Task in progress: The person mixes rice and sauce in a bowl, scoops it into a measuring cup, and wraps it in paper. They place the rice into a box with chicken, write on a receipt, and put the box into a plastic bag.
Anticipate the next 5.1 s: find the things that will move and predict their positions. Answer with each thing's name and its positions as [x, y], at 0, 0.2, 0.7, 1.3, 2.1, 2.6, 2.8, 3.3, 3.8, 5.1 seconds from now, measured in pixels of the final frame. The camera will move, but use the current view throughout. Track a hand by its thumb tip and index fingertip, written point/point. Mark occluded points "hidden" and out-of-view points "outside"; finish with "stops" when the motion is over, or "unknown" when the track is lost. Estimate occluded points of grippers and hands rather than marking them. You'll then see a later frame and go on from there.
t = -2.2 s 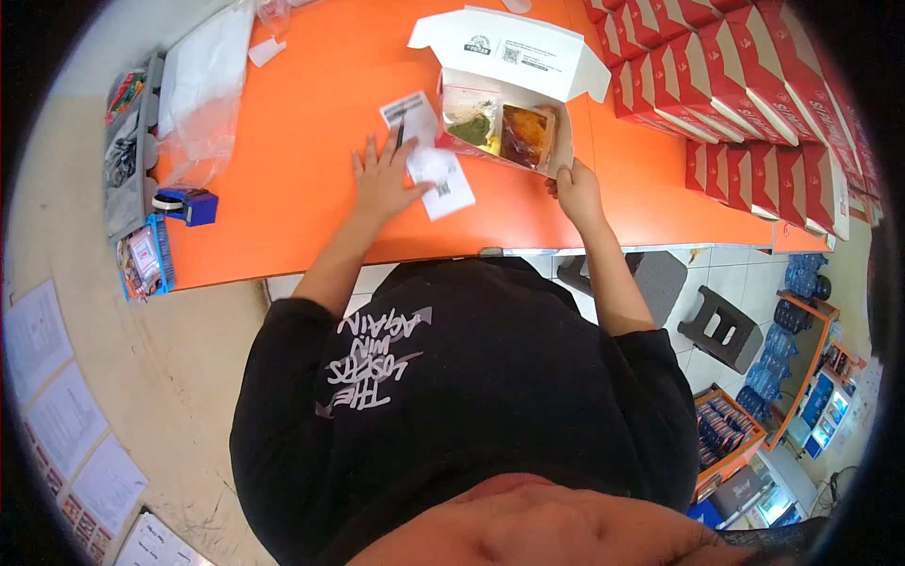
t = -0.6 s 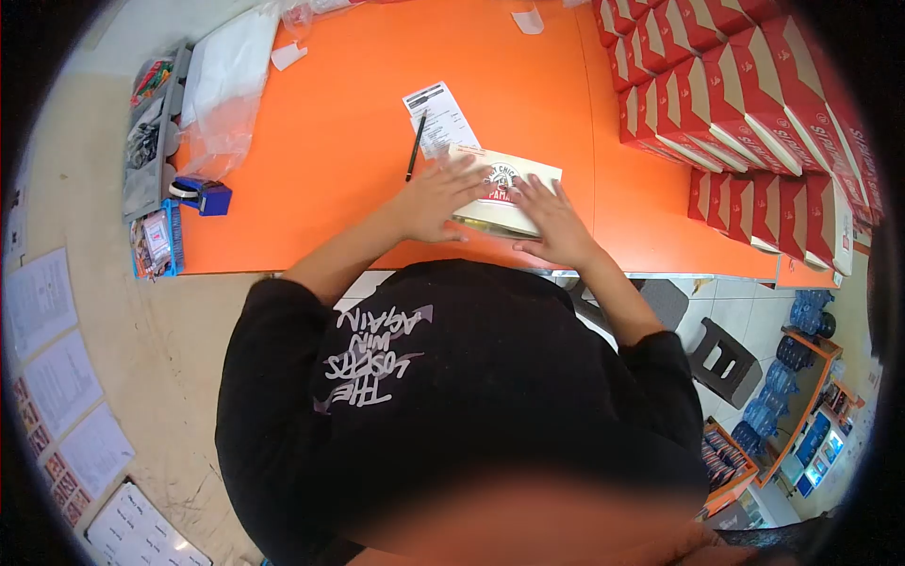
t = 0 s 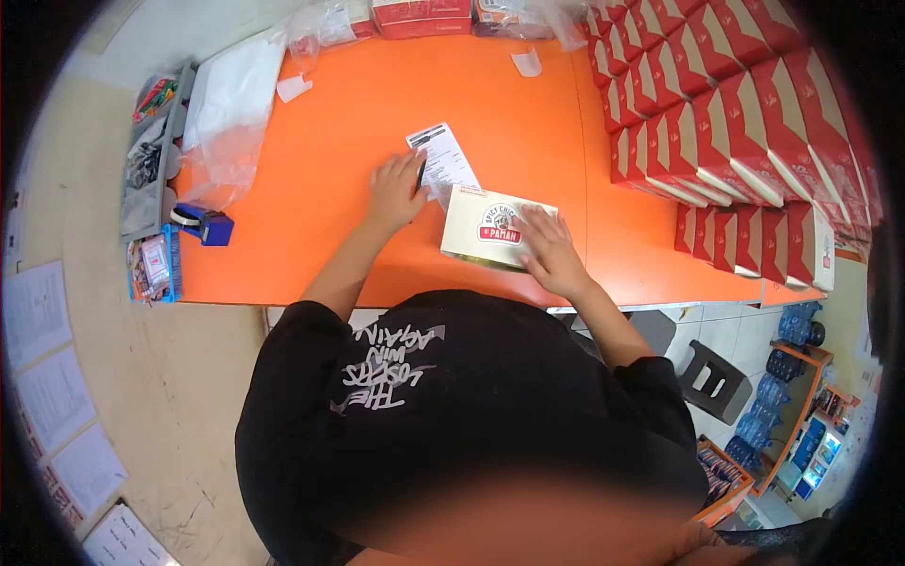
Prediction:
long printed receipt: [444, 161] [437, 161] [481, 142] stops
black pencil: [420, 175] [407, 163] [322, 162] stops
white printed sticker label: hidden [419, 181] [409, 157] [443, 163] [454, 234] [508, 200] [499, 247] hidden hidden hidden
white sticker backing paper: hidden hidden [411, 159] [444, 166] [453, 232] [454, 272] [403, 174] [505, 170] [502, 167] hidden
left hand: [429, 190]/[435, 161] [406, 192]/[408, 169] [411, 170]/[400, 147] [436, 176]/[427, 166] [452, 236]/[448, 224] [439, 261]/[439, 221] [386, 185]/[367, 145] [480, 177]/[489, 137] [478, 176]/[490, 142] [254, 256]/[252, 244]
right hand: [523, 253]/[514, 218] [464, 174]/[455, 158] [483, 132]/[484, 124] [454, 155]/[463, 151] [477, 213]/[482, 210] [531, 197]/[533, 197] [506, 240]/[521, 227] [488, 242]/[508, 204] [490, 239]/[505, 196] [211, 107]/[221, 97]

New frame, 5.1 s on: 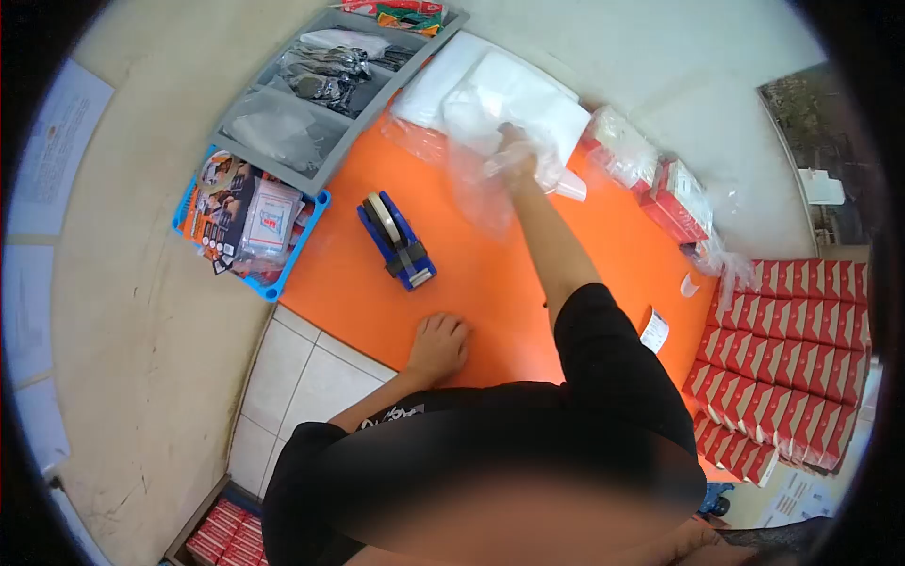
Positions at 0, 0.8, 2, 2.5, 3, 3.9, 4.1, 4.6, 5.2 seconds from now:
clear plastic carrier bag: [488, 170] [493, 278] [532, 376] hidden hidden [624, 480] [628, 492] [644, 474] [643, 509]
clear plastic carrier bag: hidden [496, 252] [451, 156] [524, 115] [468, 141] [501, 158] stops
left hand: [464, 339]/[468, 325] [491, 329]/[495, 319] [472, 250]/[470, 227] [496, 191]/[498, 182] [481, 190]/[482, 171] [591, 515]/[588, 510] [606, 488]/[600, 489] [633, 485]/[629, 486] [645, 511]/[645, 509]
right hand: [497, 118]/[511, 119] [481, 376]/[475, 363] [521, 374]/[516, 349] [558, 43]/[564, 31] [486, 144]/[489, 124] [642, 457]/[646, 439] [667, 480]/[675, 470] [640, 485]/[636, 479] [670, 484]/[672, 484]

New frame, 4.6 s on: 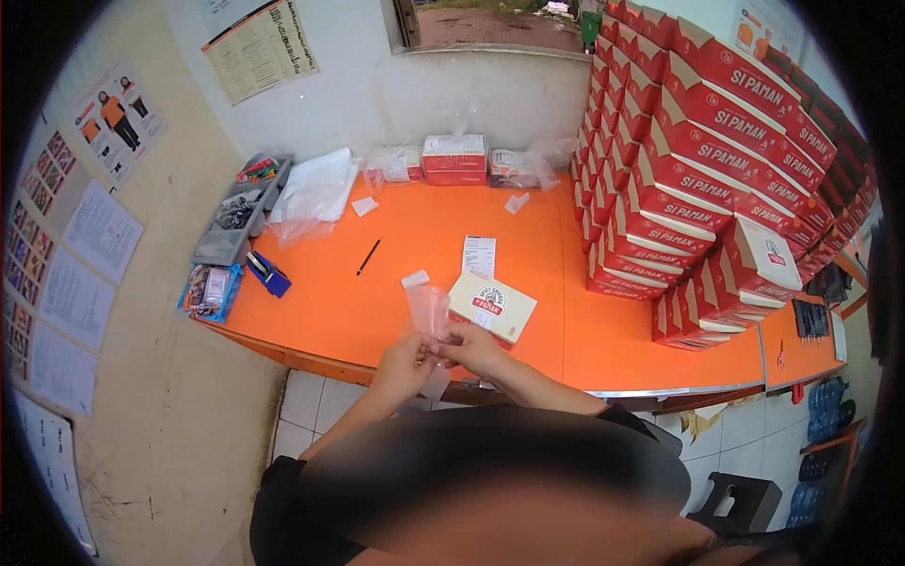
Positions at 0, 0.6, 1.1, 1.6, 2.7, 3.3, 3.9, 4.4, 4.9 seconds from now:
cream and red chicken meal box: [491, 307] [491, 307] [491, 307] [491, 307] [485, 302] [388, 358] [399, 324] [403, 326] [380, 349]
white printed sticker label: [484, 320] [484, 320] [484, 320] [484, 320] [472, 317] [384, 389] [394, 345] [388, 339] [363, 347]
clear plastic carrier bag: [430, 328] [402, 345] [338, 360] [323, 461] [356, 375] [391, 350] [440, 357] [427, 333] [349, 310]
left hand: [439, 353]/[427, 352] [359, 320]/[355, 316] [301, 360]/[288, 347] [314, 513]/[304, 511] [365, 329]/[365, 331] [496, 391]/[489, 376] [448, 347]/[460, 346] [422, 364]/[421, 348] [240, 279]/[257, 267]
right hand: [434, 343]/[435, 344] [456, 317]/[454, 314] [382, 346]/[377, 332] [371, 416]/[360, 406] [505, 304]/[504, 298] [430, 358]/[421, 343] [428, 315]/[423, 310] [443, 356]/[450, 346] [418, 236]/[409, 221]

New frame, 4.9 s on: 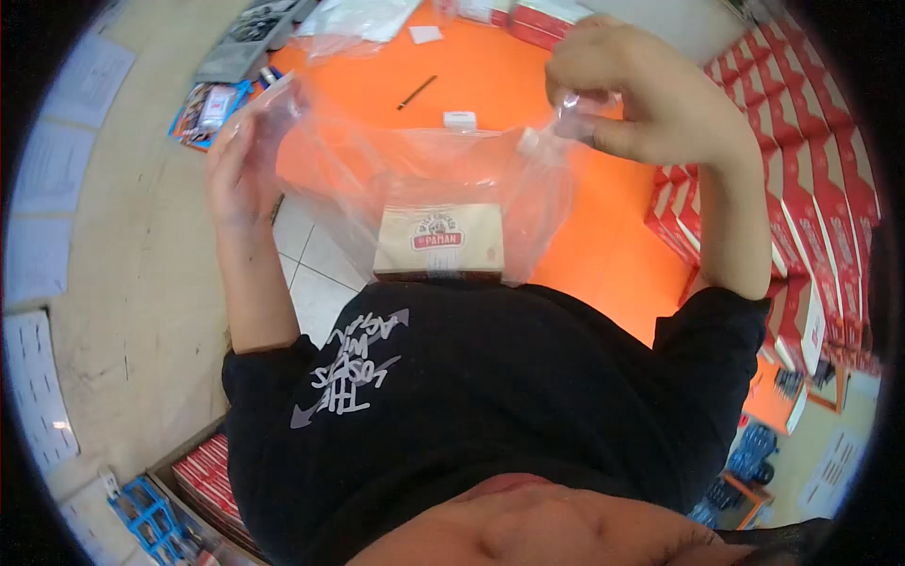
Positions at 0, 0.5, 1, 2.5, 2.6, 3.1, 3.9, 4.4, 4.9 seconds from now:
cream and red chicken meal box: [440, 242] [295, 107] [278, 103] [332, 98] [339, 96] [389, 147] [404, 162] stops
long printed receipt: [544, 144] [544, 144] hidden hidden hidden [540, 149] [378, 147] [411, 154] [389, 151]
white printed sticker label: [443, 265] hidden hidden [243, 65] [244, 53] [337, 99] hidden hidden hidden
clear plastic carrier bag: [431, 198] [256, 96] [217, 102] [281, 63] [289, 53] [364, 105] [405, 151] [430, 148] [422, 147]
left hand: [242, 114]/[274, 95] [237, 78]/[249, 65] [203, 132]/[213, 131] [234, 56]/[249, 41] [230, 44]/[249, 30] [275, 85]/[295, 63] [280, 144]/[284, 94] [405, 165]/[409, 120] [380, 137]/[383, 119]
right hand: [584, 127]/[582, 100] [348, 39]/[336, 24] [221, 52]/[213, 48] [338, 67]/[352, 70] [391, 45]/[402, 46] [566, 142]/[570, 157] [407, 128]/[407, 124] [460, 161]/[472, 143] [438, 185]/[455, 140]

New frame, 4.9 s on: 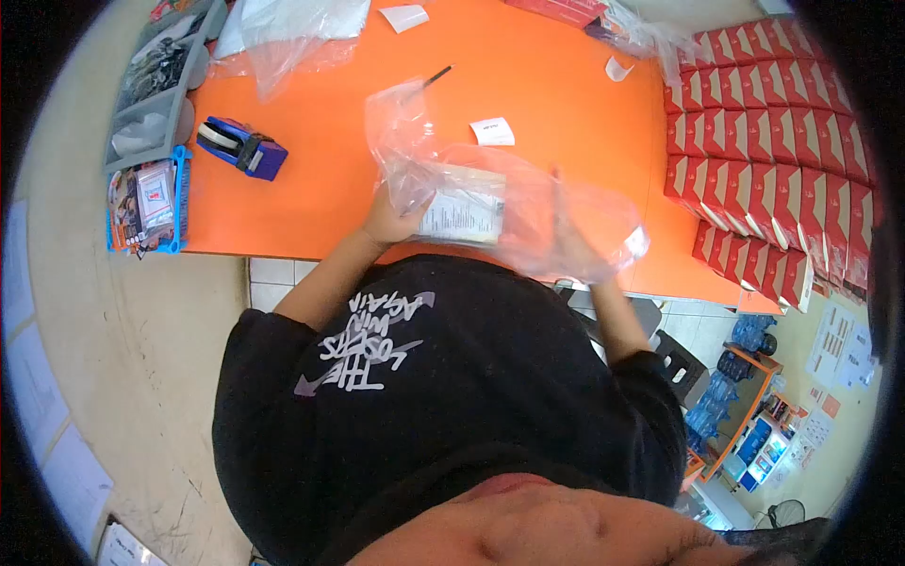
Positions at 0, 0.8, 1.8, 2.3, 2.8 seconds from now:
cream and red chicken meal box: [455, 205] [482, 238] [489, 208] [382, 236] [300, 219]
long printed receipt: [455, 215] [485, 239] [517, 211] [356, 251] [268, 238]
clear plastic carrier bag: [498, 205] [543, 256] [508, 270] [408, 248] [306, 217]
left hand: [433, 197]/[430, 171] [529, 298]/[532, 294] [524, 250]/[519, 242] [435, 229]/[426, 215] [311, 229]/[308, 215]
right hand: [527, 247]/[534, 192] [653, 149]/[619, 128] [521, 189]/[513, 176] [400, 235]/[380, 209] [147, 132]/[149, 126]

